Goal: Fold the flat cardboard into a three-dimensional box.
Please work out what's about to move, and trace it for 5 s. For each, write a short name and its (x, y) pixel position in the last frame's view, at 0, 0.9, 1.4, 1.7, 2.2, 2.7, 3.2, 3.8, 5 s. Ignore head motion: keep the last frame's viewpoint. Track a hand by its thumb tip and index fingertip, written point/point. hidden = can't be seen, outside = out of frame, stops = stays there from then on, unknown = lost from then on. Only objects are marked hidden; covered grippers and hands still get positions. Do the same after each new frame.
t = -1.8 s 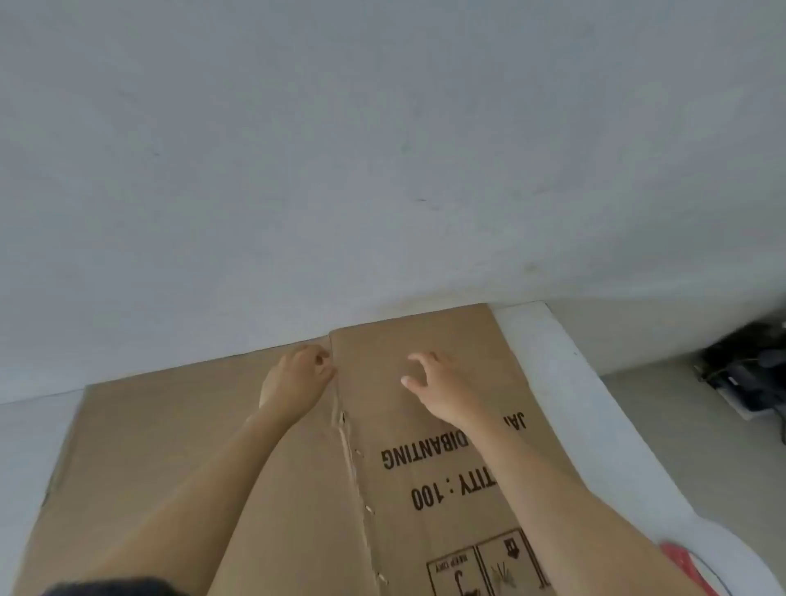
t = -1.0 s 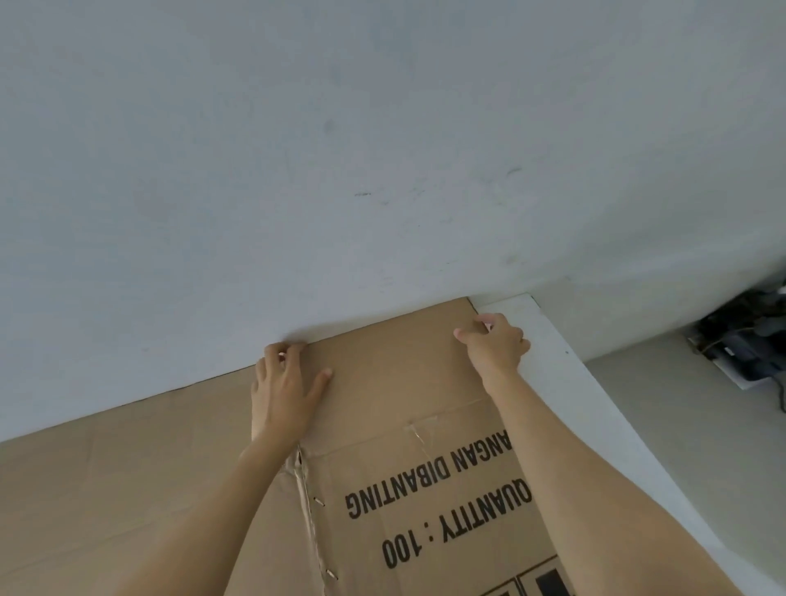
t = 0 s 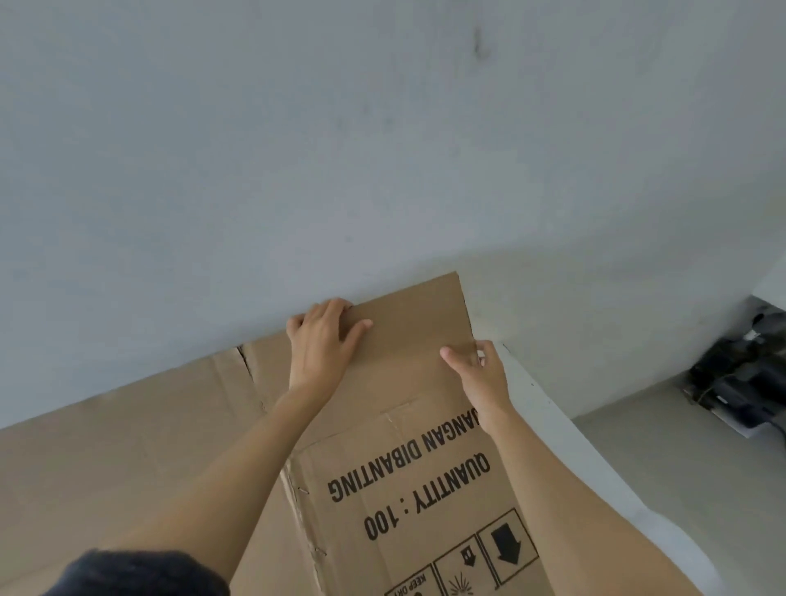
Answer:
left hand: (365, 316)/(350, 312) (606, 170)/(492, 70) (629, 209)/(533, 152) unknown
right hand: (440, 345)/(457, 345) (729, 349)/(762, 348) (782, 354)/(784, 356) outside outside unknown

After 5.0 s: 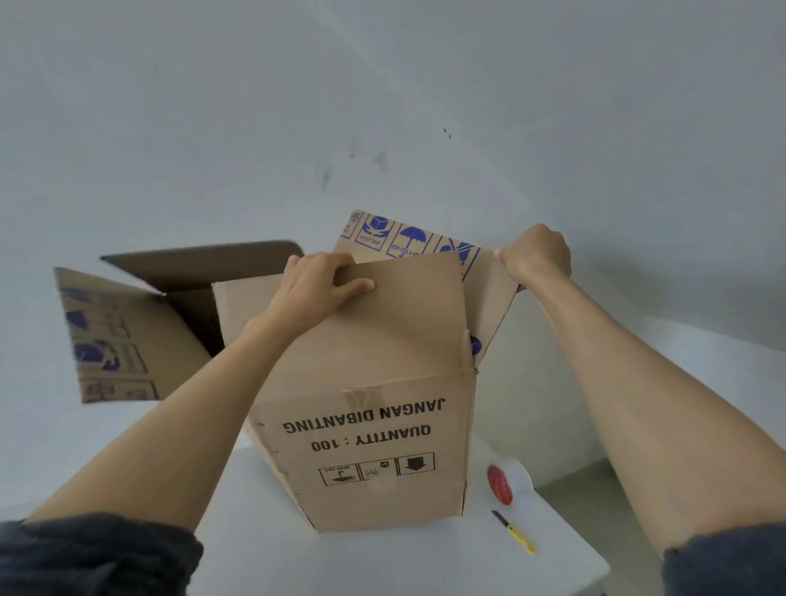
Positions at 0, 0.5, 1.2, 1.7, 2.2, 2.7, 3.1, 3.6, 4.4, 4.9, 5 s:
brown cardboard box: (325, 393) (380, 405) (367, 421) (316, 401) (333, 415) (343, 443) (362, 462) (381, 474) (366, 472) (370, 465) (370, 463)
left hand: (372, 273)/(350, 280) (400, 264)/(376, 263) (349, 290)/(325, 300) (321, 262)/(294, 266) (356, 289)/(330, 295) (367, 304)/(343, 308) (383, 350)/(362, 350) (394, 367)/(375, 358) (281, 355)/(251, 335) (244, 370)/(256, 353) (232, 373)/(244, 356)
right hand: (506, 253)/(515, 261) (570, 266)/(565, 269) (490, 266)/(489, 284) (453, 235)/(456, 251) (425, 293)/(428, 291) (438, 332)/(432, 330) (478, 382)/(468, 376) (470, 380)/(499, 344) (344, 390)/(358, 336) (346, 398)/(363, 361) (346, 400)/(364, 363)

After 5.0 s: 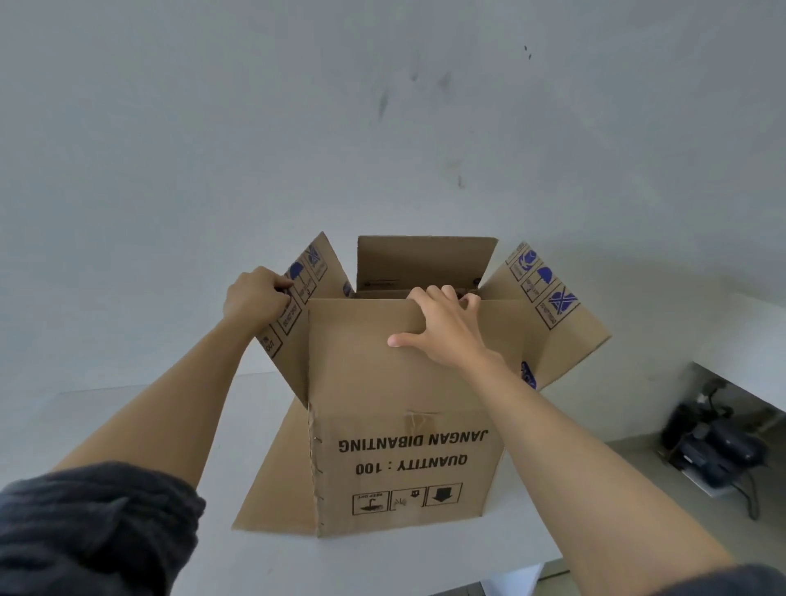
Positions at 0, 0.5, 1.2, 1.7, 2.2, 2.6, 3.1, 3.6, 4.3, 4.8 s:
brown cardboard box: (403, 396) (417, 403) (423, 405) (421, 408) (421, 408) (418, 410) (413, 407) (406, 374) (414, 413) (415, 420)
left hand: (279, 294)/(291, 280) (337, 279)/(359, 260) (405, 336)/(389, 301) (419, 369)/(409, 337) (426, 382)/(423, 357) (386, 377)/(371, 357) (389, 281)/(384, 267) (379, 259)/(380, 247) (428, 353)/(404, 362) (426, 354)/(401, 361)
right hand: (385, 333)/(406, 299) (401, 330)/(425, 294) (464, 365)/(498, 311) (459, 366)/(475, 343) (461, 368)/(472, 353) (455, 374)/(456, 361) (432, 301)/(435, 290) (428, 250)/(431, 241) (431, 288)/(434, 292) (427, 334)/(428, 335)

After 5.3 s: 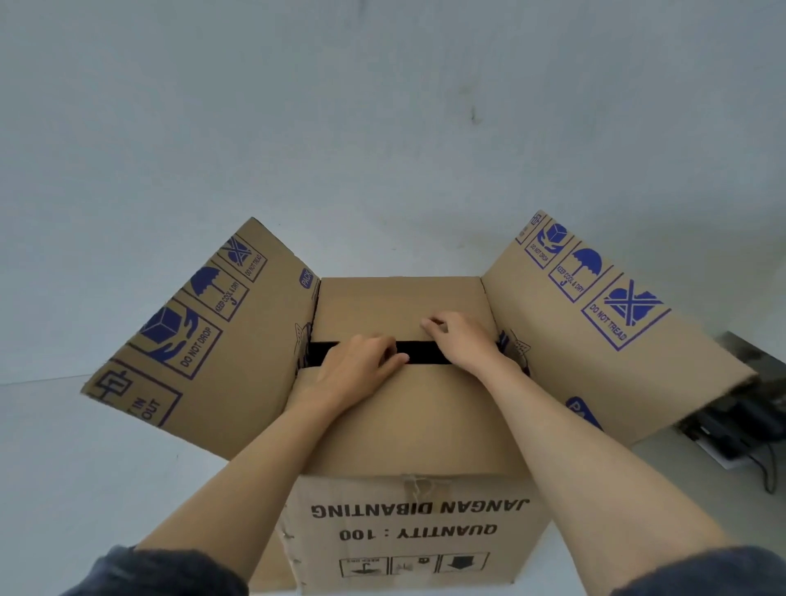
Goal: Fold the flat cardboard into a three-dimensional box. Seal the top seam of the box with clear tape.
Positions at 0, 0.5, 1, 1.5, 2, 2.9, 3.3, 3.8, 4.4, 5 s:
brown cardboard box: (411, 436) (410, 440) (404, 459) (414, 451) (409, 452) (415, 452) (411, 457) (411, 438) (412, 441) (407, 448)
left hand: (406, 351)/(388, 357) (174, 326)/(136, 303) (327, 306)/(354, 304) (421, 406)/(409, 361) (417, 370)/(412, 362) (427, 450)/(429, 388) (432, 482)/(428, 392) (439, 462)/(421, 374) (450, 473)/(452, 401) (547, 426)/(530, 416)
right hand: (423, 317)/(426, 321) (358, 391)/(363, 359) (416, 396)/(423, 385) (510, 428)/(513, 417) (674, 318)/(714, 292) (438, 455)/(435, 401) (446, 459)/(431, 403) (445, 436)/(454, 370) (476, 409)/(482, 384) (561, 397)/(547, 385)

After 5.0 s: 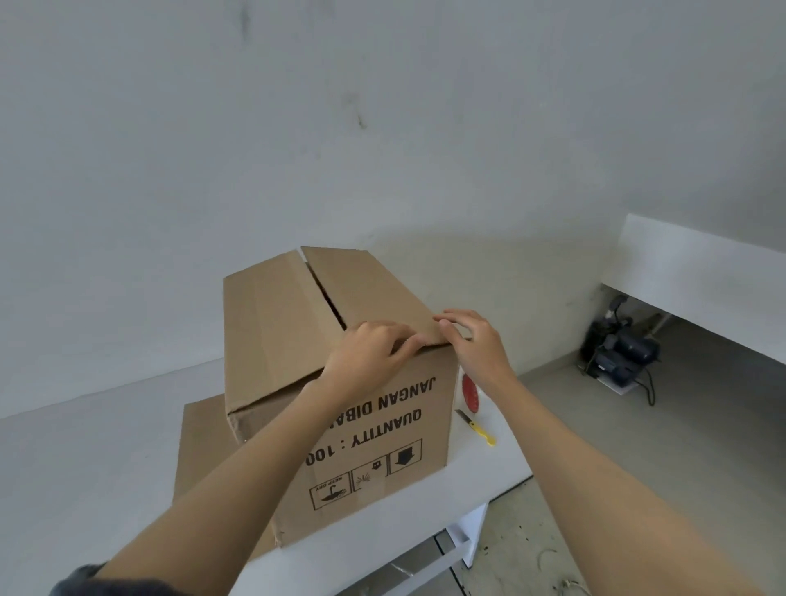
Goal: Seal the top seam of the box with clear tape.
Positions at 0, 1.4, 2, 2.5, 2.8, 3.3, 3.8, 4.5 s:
clear tape roll with red core: (476, 392) (498, 380) (574, 297) (511, 221) (386, 194) (318, 187) (378, 206) (390, 191)
left hand: (426, 333)/(421, 336) (488, 382)/(485, 384) (520, 331)/(511, 321) (464, 271)/(443, 253) (348, 242)/(350, 223) (290, 229)/(284, 220) (350, 259)/(349, 255) (350, 254)/(351, 250)
right hand: (443, 320)/(435, 316) (506, 388)/(503, 388) (579, 299)/(572, 302) (524, 219)/(519, 225) (416, 192)/(412, 203) (357, 174)/(343, 183) (397, 190)/(398, 203) (396, 186)/(395, 195)

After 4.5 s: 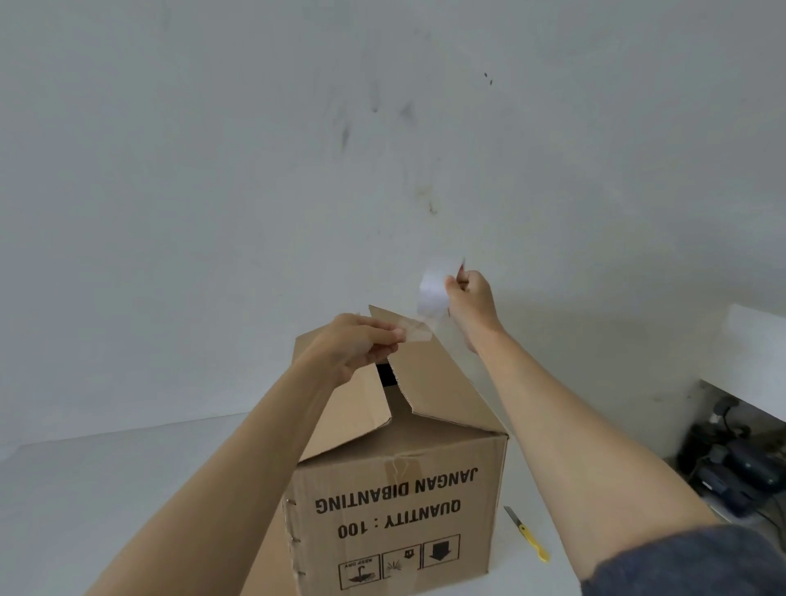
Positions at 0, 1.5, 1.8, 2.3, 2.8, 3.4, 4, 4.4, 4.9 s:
clear tape roll with red core: (441, 288) (427, 350) (412, 367) (439, 364) (438, 330) (455, 344) (464, 338) (493, 338) (496, 367)
left hand: (401, 338)/(402, 334) (350, 348)/(340, 328) (334, 379)/(323, 363) (357, 345)/(349, 326) (349, 323)/(328, 299) (354, 314)/(348, 312) (380, 304)/(381, 302) (358, 284)/(357, 282) (341, 311)/(337, 309)
right hand: (450, 277)/(449, 285) (429, 333)/(445, 318) (404, 349)/(416, 327) (447, 342)/(444, 342) (438, 327)/(447, 323) (455, 323)/(462, 328) (449, 317)/(454, 320) (467, 326)/(490, 332) (461, 330)/(488, 343)

